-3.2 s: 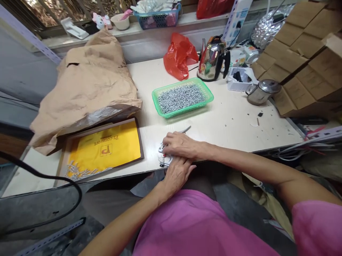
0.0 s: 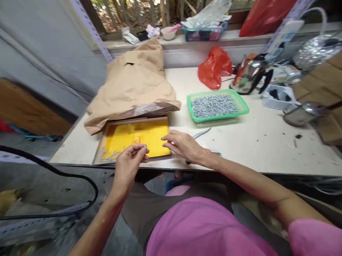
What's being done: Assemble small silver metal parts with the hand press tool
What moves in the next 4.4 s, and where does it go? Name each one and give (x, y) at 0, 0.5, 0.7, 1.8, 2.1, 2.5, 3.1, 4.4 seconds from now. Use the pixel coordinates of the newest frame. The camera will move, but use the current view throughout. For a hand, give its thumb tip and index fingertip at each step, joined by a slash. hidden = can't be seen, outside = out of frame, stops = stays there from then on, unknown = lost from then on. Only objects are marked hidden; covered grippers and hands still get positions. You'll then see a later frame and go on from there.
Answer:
silver hand press pliers: (197, 141) (200, 145) (202, 143) (200, 145) (200, 146) (208, 145) (212, 149) (200, 150)
small silver metal pin: (145, 149) (190, 152) (191, 153) (192, 154) (192, 155) hidden hidden hidden
left hand: (149, 148)/(146, 148) (193, 151)/(189, 156) (196, 152)/(189, 157) (198, 156)/(190, 159) (196, 155)/(188, 161) (204, 151)/(206, 140) (210, 151)/(209, 148) (219, 190)/(221, 183)
right hand: (166, 145)/(163, 141) (215, 151)/(212, 153) (216, 151)/(213, 153) (209, 153)/(203, 134) (210, 152)/(209, 139) (211, 152)/(209, 139) (215, 150)/(215, 148) (193, 157)/(194, 160)

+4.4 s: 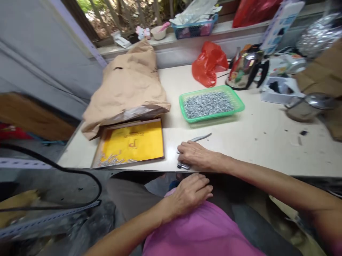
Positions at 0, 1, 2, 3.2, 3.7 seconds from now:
silver hand press pliers: (190, 152) (189, 150) (193, 149) (203, 151) (200, 149)
left hand: (207, 193)/(211, 186) (127, 144)/(126, 147) (187, 158)/(180, 162) (198, 157)/(203, 143) (198, 152)/(196, 149)
right hand: (183, 160)/(185, 162) (203, 138)/(200, 137) (203, 158)/(203, 154) (207, 161)/(206, 142) (203, 150)/(204, 150)

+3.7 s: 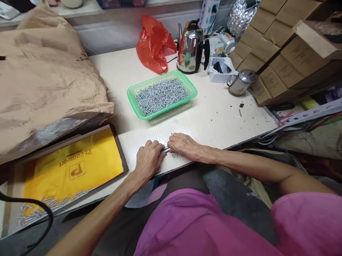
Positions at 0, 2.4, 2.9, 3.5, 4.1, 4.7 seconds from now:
silver hand press pliers: (166, 151) (151, 158) (157, 153) (159, 152) (158, 154) (166, 149)
small silver metal pin: hidden hidden (145, 169) (154, 168) (154, 169) hidden
left hand: (165, 154)/(163, 151) (74, 192)/(71, 198) (149, 169)/(145, 172) (158, 168)/(152, 174) (160, 169)/(153, 175) (167, 156)/(165, 141)
right hand: (170, 150)/(171, 149) (152, 124)/(152, 124) (171, 153)/(173, 154) (174, 152)/(173, 154) (170, 154)/(162, 136) (172, 154)/(169, 141)

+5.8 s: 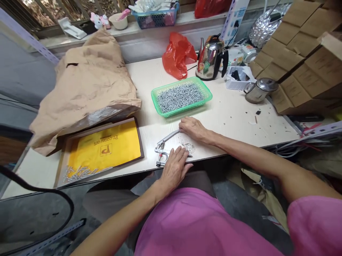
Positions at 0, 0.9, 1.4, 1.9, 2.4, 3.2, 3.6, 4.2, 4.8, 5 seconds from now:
silver hand press pliers: (167, 147) (161, 157) (164, 149) (169, 144) stops
left hand: (191, 164)/(190, 152) (82, 174)/(88, 176) (86, 161)/(85, 165) (165, 152)/(161, 158) (168, 155)/(161, 162) (168, 155)/(162, 160) (170, 157)/(163, 161) (170, 157)/(163, 162) (167, 158)/(163, 162) (168, 161)/(167, 162)
right hand: (182, 131)/(182, 131) (161, 99)/(158, 94) (176, 152)/(176, 150) (180, 145)/(180, 147) (181, 145)/(181, 147) (181, 146)/(181, 148) (181, 147)/(181, 148) (171, 129)/(172, 131) (173, 128)/(173, 130) (174, 129)/(173, 131)

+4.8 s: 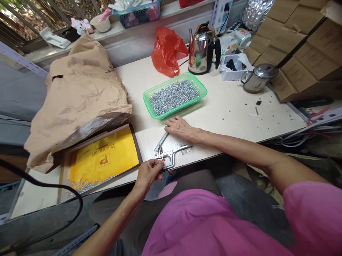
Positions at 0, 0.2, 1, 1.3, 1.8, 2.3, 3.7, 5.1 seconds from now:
silver hand press pliers: (168, 149) (168, 149) (166, 150) (166, 149) (167, 148) (167, 149) (175, 144) (164, 156)
left hand: (165, 163)/(162, 168) (166, 166)/(166, 168) (165, 161)/(165, 163) (164, 162)/(162, 167) (167, 163)/(161, 171) (168, 164)/(162, 169) (176, 151)/(175, 142) (190, 186)/(188, 174)
right hand: (169, 130)/(170, 132) (170, 131)/(170, 132) (169, 137)/(168, 137) (178, 151)/(176, 148) (180, 150)/(176, 149) (178, 155)/(166, 135) (181, 149)/(180, 140) (158, 170)/(159, 174)

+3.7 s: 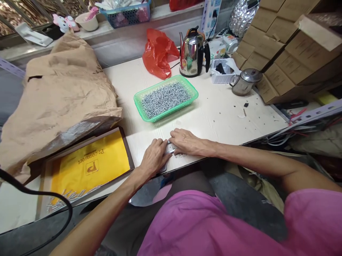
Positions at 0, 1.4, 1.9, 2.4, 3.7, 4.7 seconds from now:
silver hand press pliers: (169, 148) (157, 160) (154, 161) (154, 161) (158, 156) (167, 153)
left hand: (170, 154)/(169, 145) (184, 190)/(182, 178) unknown
right hand: (175, 152)/(174, 144) (151, 175)/(153, 179) (141, 113)/(139, 112) (165, 147)/(164, 144) (172, 163)/(168, 146) (173, 159)/(170, 147)

